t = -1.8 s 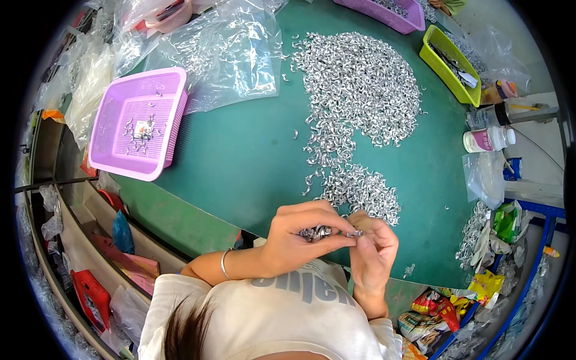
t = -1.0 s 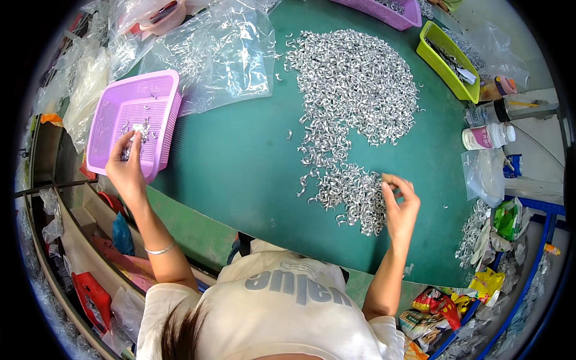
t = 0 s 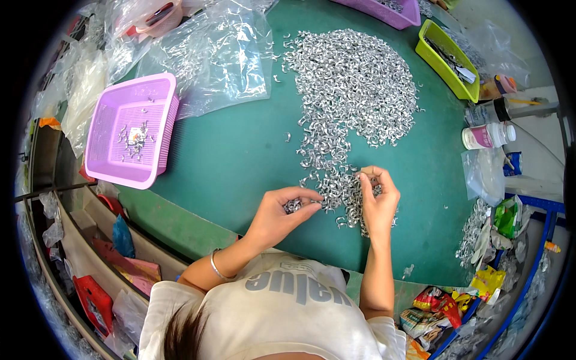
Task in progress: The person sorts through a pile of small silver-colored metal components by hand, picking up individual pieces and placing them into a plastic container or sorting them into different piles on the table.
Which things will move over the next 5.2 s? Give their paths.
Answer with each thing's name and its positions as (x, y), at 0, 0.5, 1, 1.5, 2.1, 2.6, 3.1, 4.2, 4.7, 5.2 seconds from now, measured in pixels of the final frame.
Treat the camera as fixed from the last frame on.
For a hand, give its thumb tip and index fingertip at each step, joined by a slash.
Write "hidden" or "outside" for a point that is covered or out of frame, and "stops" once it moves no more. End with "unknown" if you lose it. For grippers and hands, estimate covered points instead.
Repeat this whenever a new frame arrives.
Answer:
handful of small silver metal pieces: (292, 206) (313, 210) (317, 210) (315, 213) (311, 228) (312, 237) (312, 241) (303, 224) (303, 212) (320, 210)
small curved silver metal piece: (359, 174) (346, 204) (348, 211) (350, 214) (355, 230) (355, 234) (353, 234) (323, 218) hidden hidden
small curved silver metal piece: hidden hidden hidden hidden hidden hidden hidden hidden (372, 177) (355, 213)
left hand: (318, 208)/(319, 200) (338, 214)/(343, 199) (344, 215)/(346, 208) (340, 217)/(344, 207) (340, 237)/(344, 228) (341, 244)/(346, 235) (342, 247)/(347, 237) (319, 212)/(326, 214) (312, 186)/(322, 208) (345, 212)/(349, 210)
right hand: (363, 177)/(365, 173) (347, 206)/(354, 196) (345, 213)/(350, 206) (346, 223)/(357, 208) (353, 233)/(355, 221) (349, 239)/(348, 227) (348, 239)/(347, 228) (341, 231)/(350, 222) (377, 181)/(379, 174) (355, 217)/(365, 213)

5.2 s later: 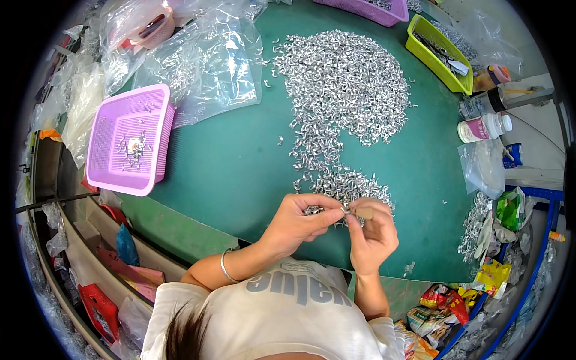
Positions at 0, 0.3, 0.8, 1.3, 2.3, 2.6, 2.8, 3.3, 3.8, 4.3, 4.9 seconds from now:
handful of small silver metal pieces: (312, 211) (308, 212) (308, 222) (300, 233) (295, 241) (301, 236) (293, 227) (300, 202) (299, 214) stops
small curved silver metal piece: (347, 211) (347, 213) (350, 224) (346, 235) (341, 247) (332, 236) hidden hidden hidden hidden hidden
small curved silver metal piece: hidden hidden hidden hidden hidden hidden hidden hidden hidden (345, 161) (334, 216)
left hand: (338, 211)/(342, 209) (333, 216)/(338, 211) (335, 230)/(341, 223) (330, 241)/(338, 230) (324, 247)/(332, 238) (322, 230)/(328, 234) (308, 207)/(303, 222) (321, 196)/(325, 196) (305, 184)/(319, 202) (313, 198)/(320, 200) (326, 223)/(331, 206)
right hand: (348, 216)/(357, 211) (349, 218)/(358, 208) (348, 227)/(354, 213) (341, 239)/(351, 227) (332, 251)/(346, 243) (325, 240)/(339, 234) (353, 194)/(359, 189) (358, 177)/(360, 174) (351, 173)/(353, 167) (347, 167)/(349, 163) (335, 220)/(340, 210)

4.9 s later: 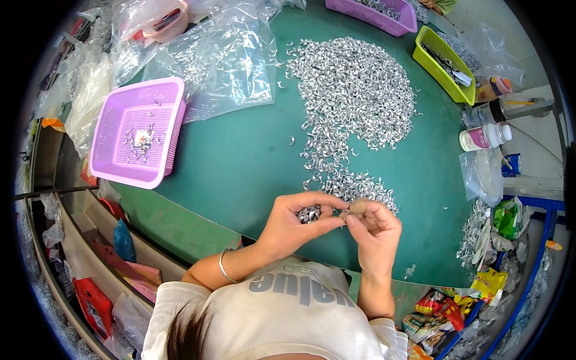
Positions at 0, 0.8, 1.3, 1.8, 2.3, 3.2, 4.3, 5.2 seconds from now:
handful of small silver metal pieces: (309, 215) (305, 225) (306, 231) (305, 237) (304, 244) (304, 233) (311, 217) (130, 157)
small curved silver metal piece: (346, 214) (349, 224) (349, 235) (346, 236) (345, 235) (323, 220) hidden hidden
small curved silver metal piece: hidden hidden hidden hidden hidden hidden (347, 212) (137, 135)
left hand: (337, 221)/(343, 205) (336, 229)/(339, 220) (340, 241)/(341, 230) (339, 244)/(342, 233) (337, 251)/(342, 240) (322, 215)/(327, 223) (340, 219)/(342, 207) (140, 139)/(135, 134)
right hand: (346, 219)/(351, 209) (345, 232)/(351, 217) (351, 235)/(354, 220) (351, 236)/(346, 223) (346, 239)/(344, 226) (330, 236)/(337, 230) (352, 221)/(346, 209) (334, 170)/(340, 146)

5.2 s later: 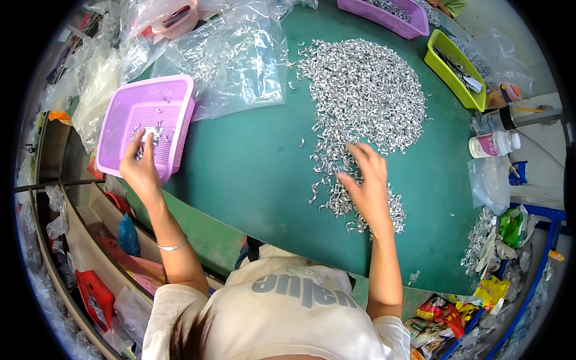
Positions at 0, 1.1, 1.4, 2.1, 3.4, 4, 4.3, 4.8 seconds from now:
handful of small silver metal pieces: (140, 153) (278, 183) (301, 105) (217, 70) hidden hidden hidden hidden
small curved silver metal piece: hidden hidden hidden hidden hidden (392, 226) (367, 245) (365, 255)
left hand: (150, 136)/(145, 131) (280, 156)/(286, 170) (305, 83)/(317, 83) (217, 40)/(214, 44) (322, 184)/(334, 172) (344, 221)/(357, 212) (361, 251)/(375, 239) (359, 258)/(367, 248)
right hand: (344, 174)/(352, 150) (340, 161)/(341, 149) (286, 109)/(290, 84) (236, 115)/(227, 98) (335, 201)/(337, 182) (394, 232)/(397, 228) (366, 248)/(372, 238) (364, 258)/(373, 248)

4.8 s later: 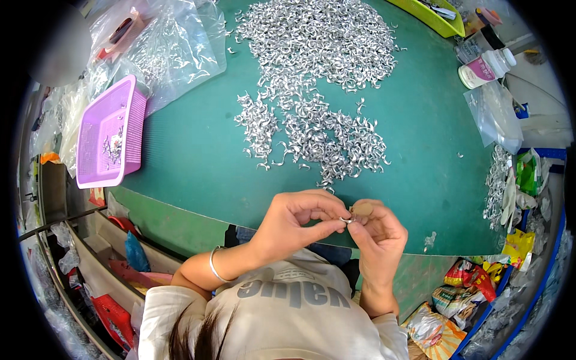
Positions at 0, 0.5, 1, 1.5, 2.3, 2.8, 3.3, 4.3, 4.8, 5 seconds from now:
small curved silver metal piece: (347, 220) (349, 227) (348, 228) (347, 230) (302, 208) (310, 206) (316, 203) (315, 215) hidden hidden
small curved silver metal piece: hidden hidden hidden hidden hidden (367, 177) (348, 210) (348, 219) (348, 233) (348, 234)
left hand: (339, 225)/(347, 209) (336, 230)/(341, 211) (338, 239)/(343, 220) (334, 235)/(344, 221) (307, 212)/(316, 206) (315, 194)/(330, 192) (336, 212)/(343, 204) (336, 226)/(341, 217) (342, 240)/(344, 226) (342, 239)/(343, 226)
right hand: (349, 224)/(358, 208) (346, 233)/(355, 218) (357, 231)/(342, 222) (344, 237)/(354, 226) (379, 208)/(386, 200) (372, 183)/(375, 180) (350, 212)/(359, 196) (349, 224)/(355, 213) (348, 225)/(340, 217) (348, 225)/(338, 221)

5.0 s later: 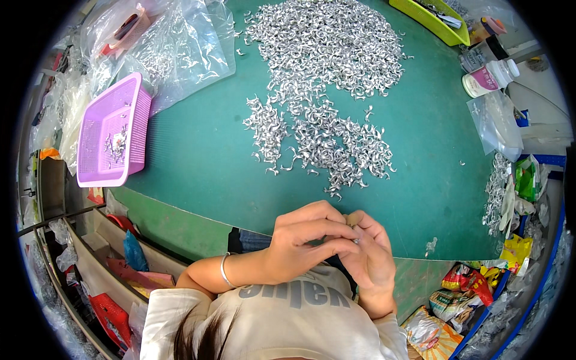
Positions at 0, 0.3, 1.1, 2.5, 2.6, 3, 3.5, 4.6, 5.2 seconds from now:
small curved silver metal piece: (356, 239) (333, 208) hidden hidden hidden hidden hidden hidden hidden
small curved silver metal piece: hidden hidden (354, 207) (356, 230) (357, 231) (356, 235) (356, 234) (372, 228) (373, 239)
left hand: (350, 245)/(352, 232) (324, 205)/(326, 211) (345, 210)/(351, 201) (342, 233)/(351, 225) (344, 233)/(352, 223) (343, 244)/(350, 230) (340, 237)/(348, 224) (335, 228)/(353, 197) (326, 216)/(345, 209)
right hand: (356, 231)/(346, 227) (376, 210)/(381, 203) (356, 209)/(362, 202) (354, 237)/(377, 224) (355, 237)/(378, 223) (356, 238)/(376, 220) (353, 242)/(376, 223) (373, 228)/(382, 220) (369, 240)/(380, 230)

